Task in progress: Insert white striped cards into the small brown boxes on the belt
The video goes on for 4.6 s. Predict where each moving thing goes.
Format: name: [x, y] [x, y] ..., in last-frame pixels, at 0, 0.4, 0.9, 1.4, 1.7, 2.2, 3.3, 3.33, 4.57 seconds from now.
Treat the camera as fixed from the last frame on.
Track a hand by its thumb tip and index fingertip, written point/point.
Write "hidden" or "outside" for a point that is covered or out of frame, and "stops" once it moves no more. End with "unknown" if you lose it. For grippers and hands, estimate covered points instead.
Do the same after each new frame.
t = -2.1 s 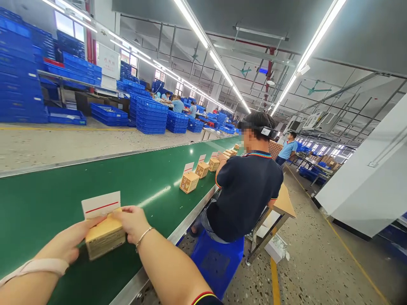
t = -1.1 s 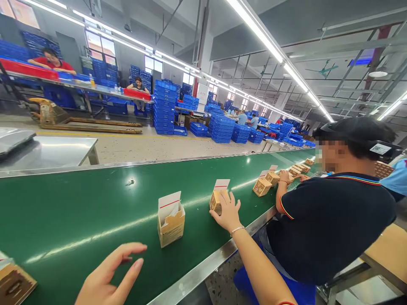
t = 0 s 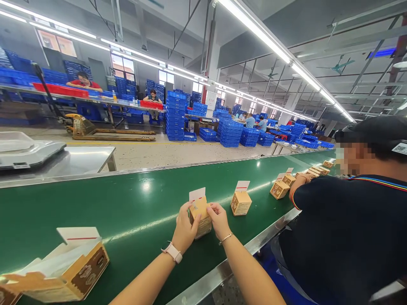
small brown box with striped flap: [201, 218] [210, 215] [220, 213] [227, 207] [278, 186] stops
small brown box with striped flap: [67, 269] [67, 269] [67, 269] [67, 269] [67, 269] [166, 229] [200, 221] stops
small brown box with striped flap: [6, 296] [6, 296] [6, 296] [6, 296] [6, 296] [6, 296] [6, 296] [6, 296] [190, 222]
left hand: [197, 214]/[197, 204] [205, 219]/[208, 208] [218, 215]/[217, 201] [224, 217]/[229, 210] [205, 246]/[213, 235] [161, 235]/[161, 219] [191, 235]/[189, 226] [189, 243]/[187, 233] [199, 246]/[198, 223]
right hand: [205, 208]/[205, 213] [212, 210]/[213, 207] [218, 205]/[219, 206] [226, 200]/[225, 204] [239, 204]/[243, 202] [163, 245]/[168, 217] [213, 212]/[215, 207] [214, 215]/[217, 209] [185, 235]/[207, 210]

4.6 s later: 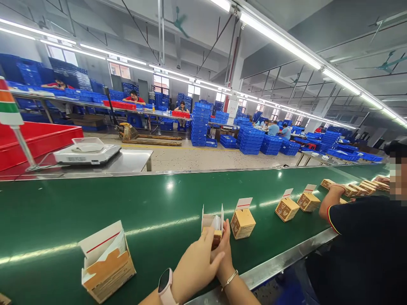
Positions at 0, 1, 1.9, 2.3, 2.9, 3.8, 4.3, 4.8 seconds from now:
small brown box with striped flap: [213, 229] [230, 231] [243, 225] [247, 231] [278, 218] stops
small brown box with striped flap: [108, 267] [108, 267] [108, 267] [108, 267] [108, 267] [222, 233] [227, 231] [238, 225]
left hand: [217, 255]/[217, 231] [224, 238]/[226, 235] [237, 227]/[239, 221] [244, 215]/[242, 216] [201, 257]/[193, 241] [220, 230]/[222, 221] [221, 230]/[223, 224] [233, 234]/[240, 222]
right hand: [203, 241]/[226, 220] [222, 235]/[220, 222] [244, 220]/[242, 214] [248, 220]/[246, 216] [229, 239]/[228, 221] [229, 225]/[223, 227] [229, 222]/[235, 224] [245, 220]/[247, 218]

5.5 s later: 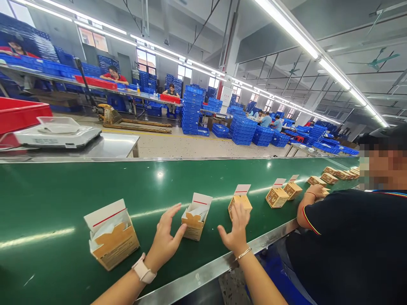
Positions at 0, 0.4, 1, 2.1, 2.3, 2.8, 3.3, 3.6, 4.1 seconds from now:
small brown box with striped flap: [195, 220] [209, 217] [218, 217] [238, 204] stops
small brown box with striped flap: [114, 240] [114, 240] [114, 240] [184, 220] [191, 218] [199, 214] [209, 216] [216, 208] [216, 208]
small brown box with striped flap: hidden [26, 252] [26, 252] [26, 252] [26, 252] [26, 252] [26, 252] [26, 252] [158, 220]
left hand: [182, 223]/[181, 207] [201, 220]/[206, 209] [215, 207]/[211, 200] [185, 227]/[190, 219] [193, 221]/[194, 210] [194, 213]/[195, 211] [208, 204]/[206, 203] [164, 248]/[158, 242] [146, 230]/[151, 212]
right hand: [218, 224]/[227, 205] [200, 226]/[202, 214] [219, 207]/[225, 203] [184, 234]/[181, 212] [194, 218]/[189, 213] [203, 207]/[204, 215] [210, 206]/[213, 202] [207, 232]/[219, 215] [149, 232]/[150, 219]

